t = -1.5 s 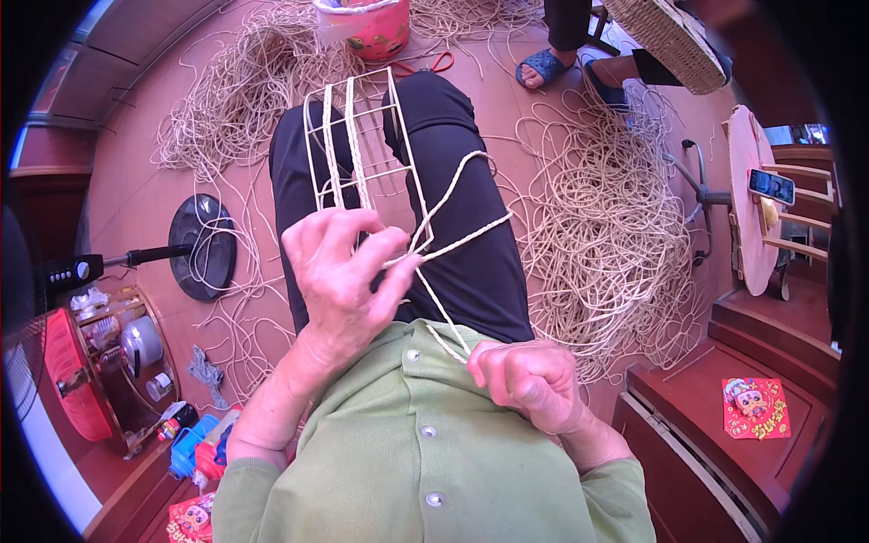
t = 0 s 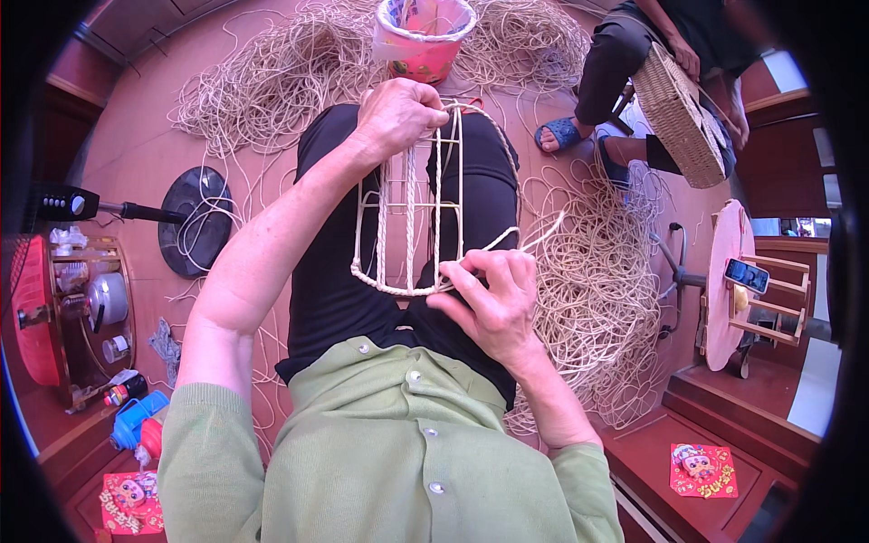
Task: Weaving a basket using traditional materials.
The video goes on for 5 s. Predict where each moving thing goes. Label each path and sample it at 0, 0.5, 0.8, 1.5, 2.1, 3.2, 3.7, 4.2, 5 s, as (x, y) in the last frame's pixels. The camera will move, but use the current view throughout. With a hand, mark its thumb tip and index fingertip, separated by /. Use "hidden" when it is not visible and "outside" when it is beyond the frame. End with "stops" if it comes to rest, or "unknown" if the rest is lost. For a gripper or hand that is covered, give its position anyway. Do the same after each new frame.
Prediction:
wire basket frame with cord ribs: (407, 204) (406, 202) (408, 201) (405, 208) (407, 213) (407, 195) (407, 221) (404, 198) (419, 166)
working strands of beige cord: (496, 242) (490, 228) (485, 251) (467, 146) (429, 148) (430, 174) (419, 134) (427, 99) (441, 47)
left hand: (443, 117)/(436, 116) (436, 97)/(431, 105) (438, 91)/(435, 94) (436, 101)/(429, 103) (426, 86)/(423, 87) (442, 316)/(424, 300) (407, 136)/(399, 108) (429, 106)/(417, 101) (432, 320)/(428, 311)
right hand: (439, 295)/(455, 276) (431, 304)/(444, 286) (455, 271)/(461, 250) (419, 160)/(423, 144) (422, 110)/(437, 116) (418, 47)/(422, 61) (408, 80)/(412, 96) (421, 58)/(419, 70) (460, 12)/(447, 17)

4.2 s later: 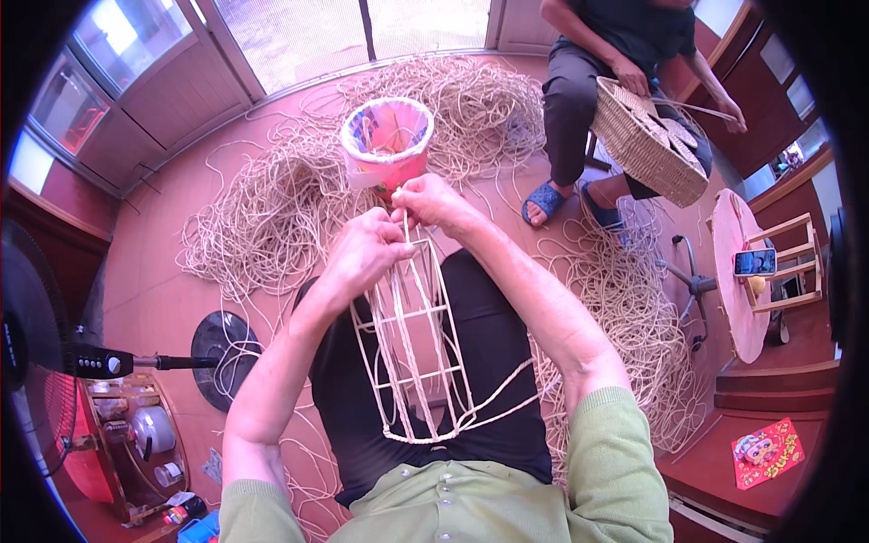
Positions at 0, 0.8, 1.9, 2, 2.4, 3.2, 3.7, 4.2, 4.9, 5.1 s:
wire basket frame with cord ribs: (413, 337) (414, 327) (410, 321) (405, 322) (413, 325) (401, 330) (362, 332) (386, 343) (410, 354) (412, 365)
working strands of beige cord: (407, 238) (401, 203) (413, 189) (400, 194) (407, 200) (408, 200) (363, 207) (352, 248) (415, 305) (402, 320)
left hand: (410, 251)/(399, 246) (462, 438)/(455, 433) (373, 187)/(369, 182) (389, 180)/(382, 180) (459, 343)/(445, 298) (403, 177)/(396, 175) (376, 179)/(376, 183) (351, 222)/(349, 231) (389, 306)/(389, 310) (384, 327)/(387, 327)
right hand: (391, 194)/(393, 205) (407, 162)/(397, 168) (401, 164)/(398, 169) (395, 168)/(392, 174) (399, 166)/(397, 171) (398, 175)/(401, 183) (374, 176)/(385, 168) (370, 239)/(365, 227) (443, 291)/(449, 278) (421, 290)/(412, 272)

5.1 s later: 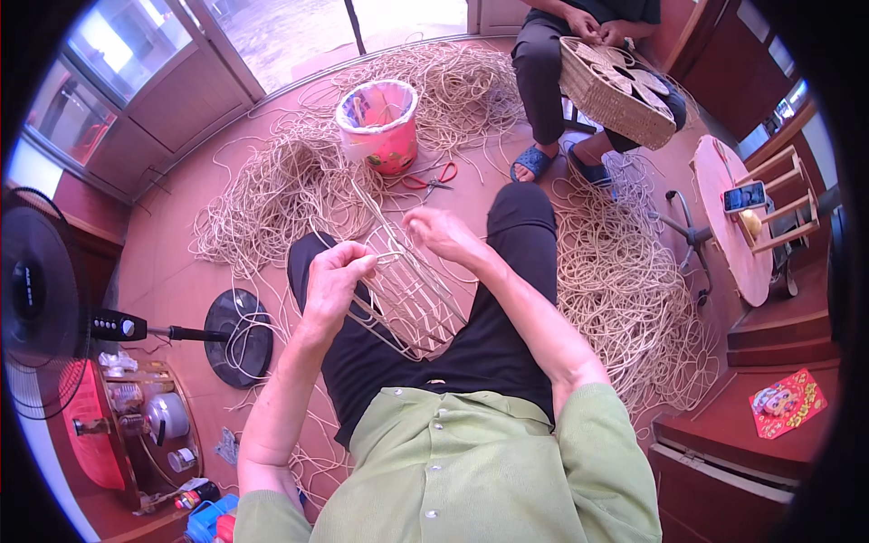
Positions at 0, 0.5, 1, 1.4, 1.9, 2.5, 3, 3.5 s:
wire basket frame with cord ribs: (401, 292) (395, 299) (390, 295) (403, 289) (393, 293) (395, 281) (394, 265) (403, 280)
working strands of beige cord: (391, 255) (387, 254) (556, 277) (474, 288) (552, 289) (423, 309) (381, 205) (412, 239)
left hand: (373, 255)/(376, 257) (381, 246)/(383, 252) (364, 229)/(369, 232) (390, 222)/(390, 231) (371, 232)/(374, 241) (388, 253)/(389, 250) (395, 254)/(390, 243) (398, 240)/(401, 246)
right hand: (409, 230)/(400, 217) (398, 267)/(395, 247) (806, 316)/(816, 322) (589, 302)/(594, 267) (785, 356)/(790, 348) (444, 337)/(471, 336) (383, 210)/(397, 202) (417, 265)/(416, 246)

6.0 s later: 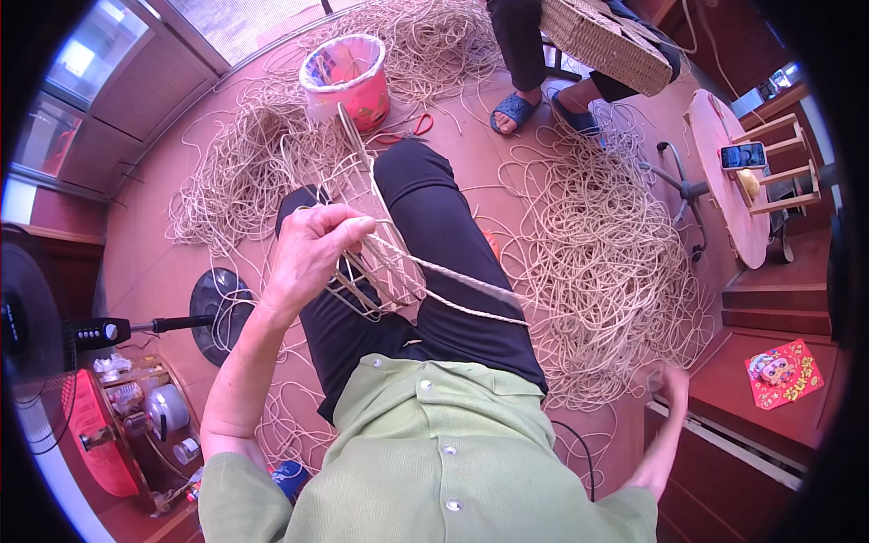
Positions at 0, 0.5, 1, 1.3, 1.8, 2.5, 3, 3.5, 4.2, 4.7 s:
wire basket frame with cord ribs: (369, 244) (363, 249) (348, 251) (348, 249) (345, 246) (338, 203) (352, 185) (346, 198) (331, 197) (348, 205)
working strands of beige cord: (462, 278) (393, 262) (449, 295) (421, 312) (422, 302) (362, 118) (388, 183) (387, 216) (417, 291) (363, 144)
left hand: (361, 223)/(363, 230) (349, 209)/(350, 223) (343, 202)/(342, 219) (294, 169)/(312, 170) (385, 296)/(379, 264) (330, 96)/(331, 91) (269, 70)/(277, 58) (370, 191)/(373, 171) (396, 312)/(404, 284) (350, 148)/(358, 139)
right hand: (660, 365)/(658, 370) (428, 289)/(428, 281) (665, 280)/(671, 264) (423, 327)/(424, 316) (431, 316)/(441, 314) (371, 134)/(398, 137) (397, 193)/(424, 201) (410, 250)/(412, 242) (428, 307)/(433, 306) (376, 171)/(379, 171)

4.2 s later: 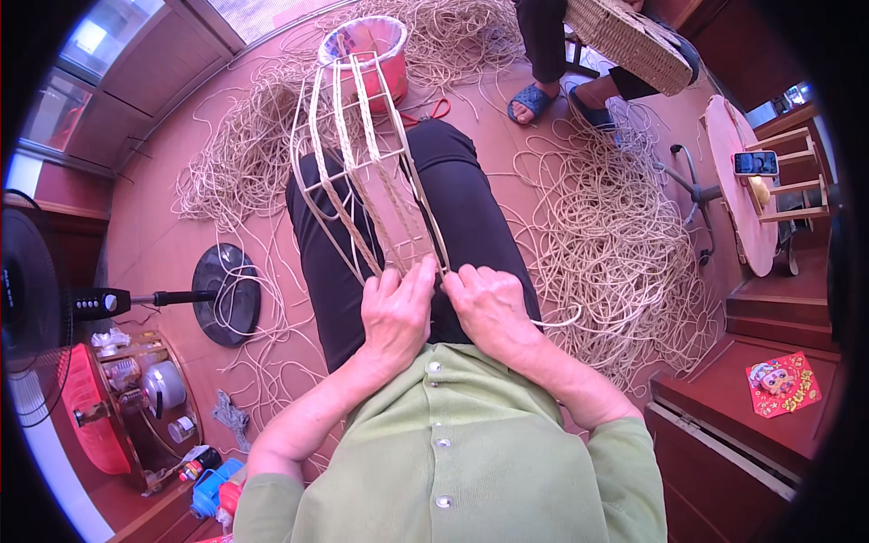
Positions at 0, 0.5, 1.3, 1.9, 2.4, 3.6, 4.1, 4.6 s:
wire basket frame with cord ribs: (367, 170) (382, 177) (375, 169) (387, 180) (369, 177) (358, 138) (350, 149) (351, 146)
working strands of beige cord: (444, 271) (401, 120) (429, 241) (450, 216) (459, 272) (391, 145) (481, 278) (410, 336)
left hand: (420, 289)/(430, 260) (388, 124)/(397, 116) (416, 201)/(417, 189) (397, 123)/(403, 104) (421, 277)/(423, 255) (369, 175)/(363, 161) (392, 209)/(418, 177) (449, 392)/(450, 379)
right hand: (453, 289)/(458, 288) (411, 146)/(414, 146) (444, 266)/(444, 261) (463, 252)/(463, 246) (494, 279)/(498, 274) (403, 173)/(405, 152) (549, 401)/(564, 401) (624, 366)/(626, 364)

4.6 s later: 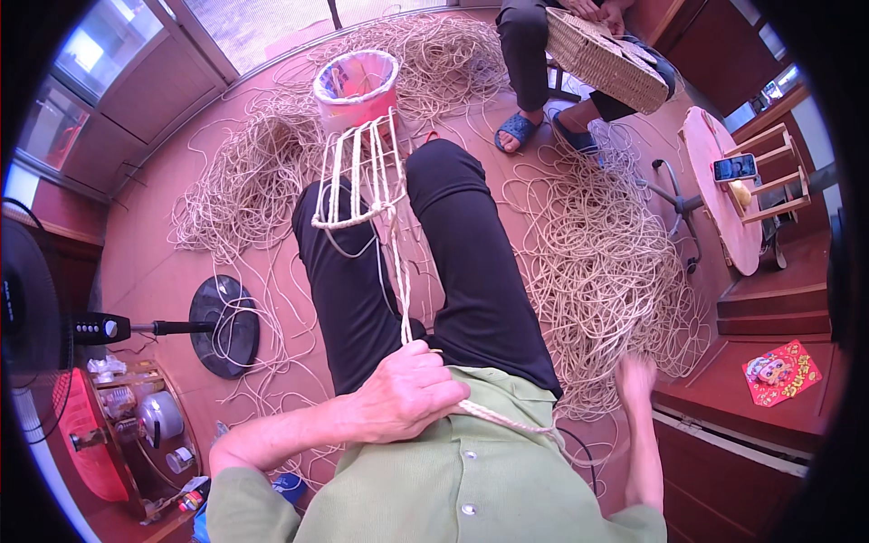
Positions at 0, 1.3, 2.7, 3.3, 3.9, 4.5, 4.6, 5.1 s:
wire basket frame with cord ribs: (361, 176) (370, 189) (367, 188) (365, 186) (364, 182) (365, 188) stops
working strands of beige cord: (414, 360) (430, 281) (440, 291) (401, 305) (409, 311) (414, 323) (419, 321) (427, 327)
left hand: (458, 408)/(459, 396) (402, 258)/(396, 249) (396, 249)/(391, 243) (407, 277)/(406, 263) (415, 287)/(409, 271) (421, 300)/(416, 282) (424, 303)/(418, 283) (454, 362)/(445, 342)
right hand: (622, 379)/(624, 377) (432, 293)/(423, 281) (419, 330)/(448, 275) (406, 333)/(412, 318) (410, 291)/(424, 237) (412, 289)/(416, 300) (419, 295)/(424, 310) (424, 324)/(447, 321)

